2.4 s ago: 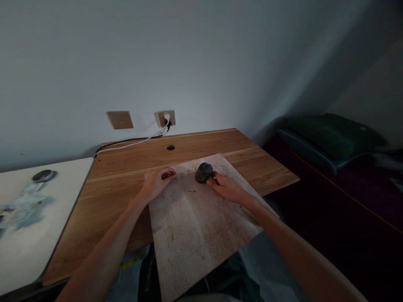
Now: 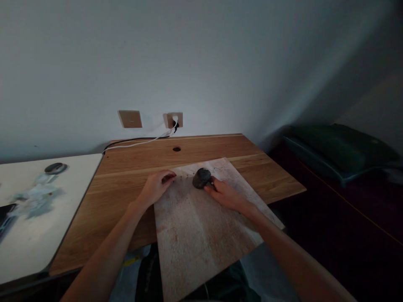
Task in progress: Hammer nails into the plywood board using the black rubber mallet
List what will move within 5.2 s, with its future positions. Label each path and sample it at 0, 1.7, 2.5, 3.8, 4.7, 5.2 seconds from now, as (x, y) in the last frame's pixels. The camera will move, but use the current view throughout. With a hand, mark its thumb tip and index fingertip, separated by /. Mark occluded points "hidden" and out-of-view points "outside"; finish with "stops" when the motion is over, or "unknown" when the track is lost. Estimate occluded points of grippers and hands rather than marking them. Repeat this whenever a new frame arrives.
black rubber mallet with white handle: (202, 179) (232, 181) (215, 186) stops
plywood board: (205, 221) (205, 221) (205, 221) (257, 177) (195, 217) (193, 213)
left hand: (172, 178)/(175, 178) (172, 181)/(175, 172) (167, 223)/(162, 212) (241, 190)/(235, 178) (152, 194)/(151, 187) (161, 187)/(159, 178)
right hand: (206, 187)/(204, 186) (226, 183)/(222, 195) (238, 257)/(231, 225) unknown

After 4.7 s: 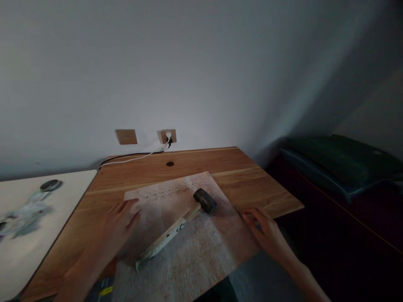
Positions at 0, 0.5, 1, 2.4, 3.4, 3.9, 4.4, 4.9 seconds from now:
black rubber mallet with white handle: (204, 202) (204, 202) (204, 202) (204, 202) (204, 202) (205, 193) (207, 180) (198, 181)
plywood board: (180, 237) (180, 233) (178, 231) (179, 228) stops
left hand: (138, 212)/(139, 204) (149, 204)/(148, 194) (148, 204)/(148, 195) (144, 208)/(144, 197) (147, 206)/(147, 196) (147, 202)/(150, 194) (146, 200)/(155, 195) (143, 197)/(153, 197)
right hand: (246, 214)/(243, 215) (234, 217)/(231, 213) (235, 222)/(230, 218) (229, 218)/(225, 208) (224, 210)/(220, 196) (215, 209)/(199, 205) (209, 187)/(202, 185) (197, 182)/(198, 183)

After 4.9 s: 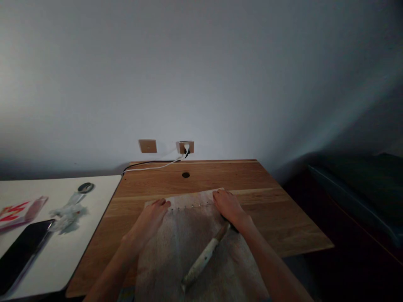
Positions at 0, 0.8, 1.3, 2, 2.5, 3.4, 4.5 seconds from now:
bunch of small metal nails: (191, 206) (189, 206) (188, 207) (186, 207) (181, 208) (186, 215) (191, 220)
left hand: (161, 210)/(170, 211) (172, 207)/(173, 211) (175, 210)/(179, 214) (176, 210)/(181, 213) (177, 208)/(179, 212) (182, 225)/(193, 223) (179, 218)/(182, 218)
right hand: (213, 200)/(214, 201) (203, 204)/(201, 206) (199, 204)/(195, 207) (192, 205)/(188, 207) (187, 206)/(183, 210) (186, 210)/(183, 212) (198, 219)/(192, 218)

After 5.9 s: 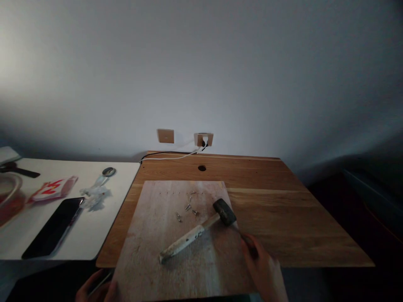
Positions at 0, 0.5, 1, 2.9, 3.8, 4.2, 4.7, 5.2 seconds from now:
black rubber mallet with white handle: (224, 212) (224, 212) (224, 212) (224, 212) (224, 212) (224, 212) (224, 212) (256, 224)
plywood board: (182, 233) (164, 230) (166, 228) (214, 237) (215, 233) stops
right hand: (243, 242)/(240, 237) (227, 235)/(223, 231) (225, 233)/(225, 224) (285, 252)/(279, 254) (282, 259)/(277, 254) (272, 249)/(263, 259) (257, 248)/(251, 260) (235, 241)/(227, 233)

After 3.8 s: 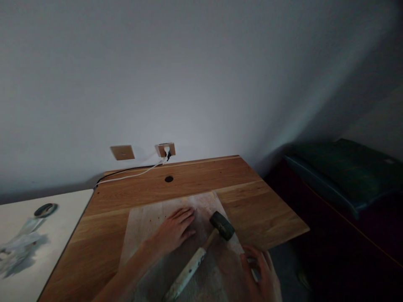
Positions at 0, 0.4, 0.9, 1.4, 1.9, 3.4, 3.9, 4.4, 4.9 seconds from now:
black rubber mallet with white handle: (222, 226) (222, 226) (222, 226) (222, 226) (223, 226) (221, 218) stops
small metal nail: hidden hidden hidden hidden hidden (189, 224) (198, 213) (205, 206) (205, 205)
left hand: (194, 231)/(197, 219) (163, 245)/(172, 233) (144, 237)/(156, 227) (164, 231)/(169, 229) (166, 234)/(172, 234) (186, 225)/(188, 225) (196, 214)/(198, 213) (201, 209)/(208, 207) (202, 210)/(207, 207)
right hand: (245, 254)/(242, 250) (233, 249)/(228, 261) (220, 253)/(218, 266) (199, 253)/(196, 245) (211, 259)/(208, 262) (224, 255)/(223, 244) (224, 253)/(224, 245) stops

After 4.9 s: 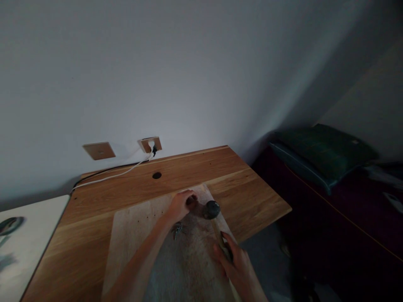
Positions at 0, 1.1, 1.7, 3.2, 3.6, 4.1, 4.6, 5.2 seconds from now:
black rubber mallet with white handle: (211, 211) (213, 211) (213, 212) (203, 193) (209, 195) (205, 192) stops
right hand: (215, 243)/(214, 236) (219, 236)/(220, 225) (214, 223)/(217, 229) (205, 203)/(209, 209) (209, 204)/(215, 212) (206, 203)/(210, 210) stops

